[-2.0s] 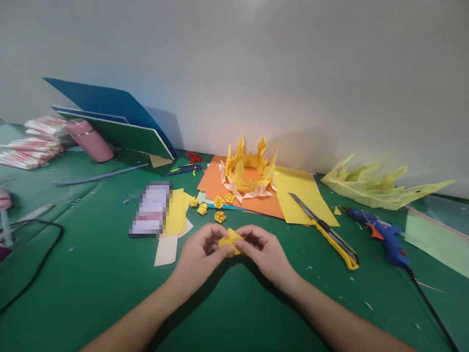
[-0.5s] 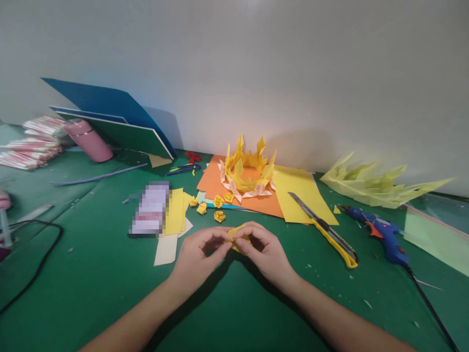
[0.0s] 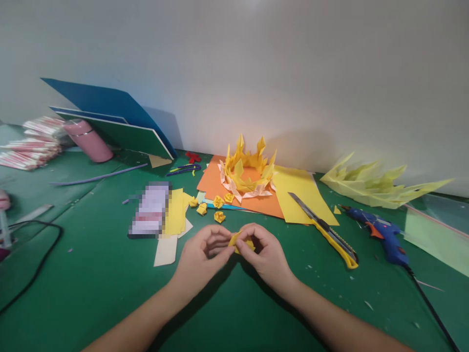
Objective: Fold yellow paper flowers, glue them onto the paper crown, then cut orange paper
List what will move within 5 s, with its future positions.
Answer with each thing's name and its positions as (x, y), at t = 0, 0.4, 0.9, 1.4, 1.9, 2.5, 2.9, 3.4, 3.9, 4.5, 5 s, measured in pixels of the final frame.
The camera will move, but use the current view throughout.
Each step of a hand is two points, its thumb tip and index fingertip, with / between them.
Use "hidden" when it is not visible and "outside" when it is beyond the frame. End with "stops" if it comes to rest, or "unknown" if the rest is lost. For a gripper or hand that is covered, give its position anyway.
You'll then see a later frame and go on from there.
small folded yellow paper: (240, 242) (241, 242) (241, 243) (241, 245) (234, 241) (228, 239) (229, 239) (232, 241) (234, 242) (233, 240) (231, 240)
left hand: (235, 249)/(230, 239) (236, 246)/(226, 236) (237, 246)/(225, 237) (236, 250)/(225, 235) (231, 240)/(228, 230) (232, 236)/(230, 233) (233, 237)/(232, 234) (238, 240)/(233, 241) (240, 244)/(236, 244) (237, 247)/(232, 241) (233, 244)/(230, 242)
right hand: (237, 239)/(239, 244) (237, 241)/(241, 244) (237, 244)/(241, 248) (236, 242)/(247, 234) (240, 236)/(242, 223) (234, 243)/(230, 245) (234, 244)/(230, 247) (240, 243)/(239, 252) (239, 243)/(241, 252) (234, 241)/(235, 243) (234, 243)/(239, 249)

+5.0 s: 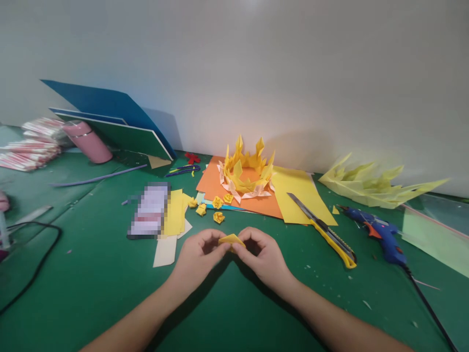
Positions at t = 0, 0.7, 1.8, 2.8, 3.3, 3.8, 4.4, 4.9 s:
small folded yellow paper: (231, 241) (227, 240) (228, 243) (228, 246) (227, 249) (224, 247) (227, 249) (232, 240)
left hand: (232, 244)/(229, 243) (227, 232)/(230, 233) (224, 241)/(232, 236) (228, 244)/(232, 243) (232, 245)/(230, 246) (229, 242)/(226, 240) (231, 245)/(233, 240) (230, 237)/(220, 235)
right hand: (233, 244)/(239, 250) (235, 242)/(232, 242) (234, 241)/(234, 243) (232, 242)/(239, 243) (232, 241)/(235, 247) (230, 245)/(232, 244) (230, 245)/(229, 237) (240, 237)/(233, 242)

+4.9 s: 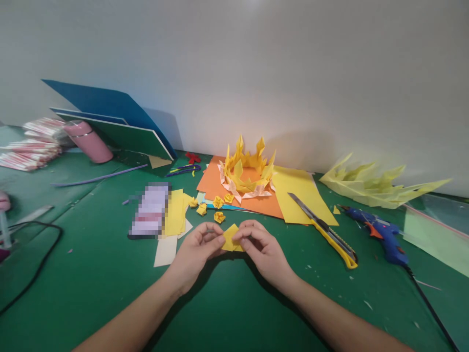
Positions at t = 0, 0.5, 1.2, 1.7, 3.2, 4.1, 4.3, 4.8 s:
left hand: (230, 237)/(221, 235) (226, 237)/(229, 234) (226, 242)/(236, 238) (234, 248)/(241, 237) (234, 242)/(229, 236) (234, 236)/(232, 241) stops
right hand: (241, 237)/(234, 242) (235, 248)/(225, 243) (233, 246)/(232, 249) (234, 239)/(235, 247) (235, 241)/(242, 233) (235, 244)/(233, 247) (238, 241)/(238, 248) (239, 240)/(242, 245)

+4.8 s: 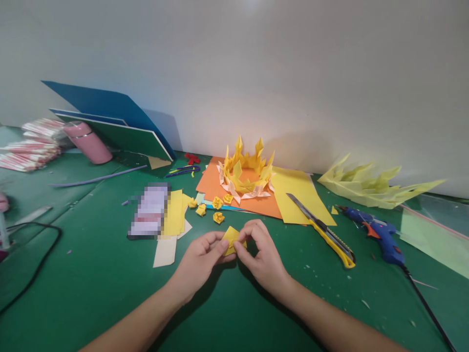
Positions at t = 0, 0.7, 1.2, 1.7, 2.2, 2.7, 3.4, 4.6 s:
left hand: (236, 239)/(234, 241) (233, 247)/(230, 244) (230, 246)/(229, 242) (232, 241)/(218, 235) (229, 239)/(217, 236) (224, 240)/(221, 240) (224, 241)/(217, 239) (221, 247)/(220, 248)
right hand: (238, 240)/(241, 246) (230, 246)/(234, 239) (230, 246)/(236, 251) (231, 244)/(239, 247) (233, 245)/(236, 246) (231, 253)/(234, 250) (230, 255)/(234, 250) (227, 257)/(235, 251)

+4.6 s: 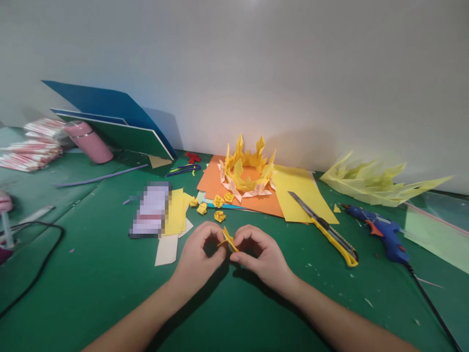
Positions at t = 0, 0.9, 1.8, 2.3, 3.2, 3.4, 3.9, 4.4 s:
small folded yellow paper: (229, 241) (233, 246) (232, 242) (233, 239) (229, 250) (226, 255) (224, 250) (230, 242)
left hand: (222, 245)/(221, 246) (241, 252)/(231, 244) (233, 241)/(228, 238) (230, 246)/(228, 245) (229, 239)/(228, 244) (228, 238)/(223, 248) (224, 236)/(229, 243) (233, 240)/(227, 238)
right hand: (228, 256)/(237, 249) (229, 264)/(239, 255) (235, 253)/(236, 236) (236, 246)/(233, 246) (233, 244)/(238, 246) (231, 249)/(239, 253) (229, 251)/(229, 251) (232, 247)/(240, 254)

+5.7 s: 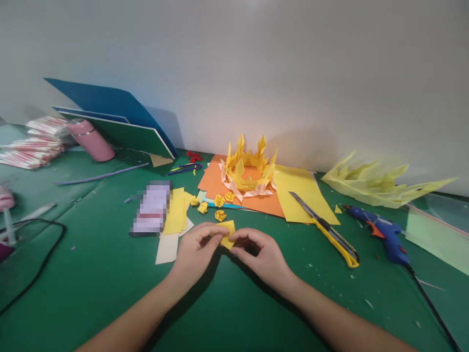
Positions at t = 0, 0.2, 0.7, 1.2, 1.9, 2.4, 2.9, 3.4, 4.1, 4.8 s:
small folded yellow paper: (227, 234) (229, 234) (231, 240) (230, 241) (230, 243) (231, 243) (232, 238) (225, 238) (229, 241) (228, 243)
left hand: (222, 233)/(228, 233) (224, 236)/(231, 234) (231, 242)/(238, 239) (231, 245)/(237, 242) (229, 244)/(234, 236) (233, 245)/(235, 233) (238, 244)/(225, 222) (234, 243)/(231, 238) stops
right hand: (231, 249)/(228, 243) (232, 244)/(231, 244) (236, 238)/(238, 246) (236, 241)/(238, 248) (234, 242)/(244, 239) (233, 242)/(239, 231) (233, 241)/(241, 234) (236, 241)/(238, 227) (236, 240)/(239, 229) (240, 243)/(230, 248)

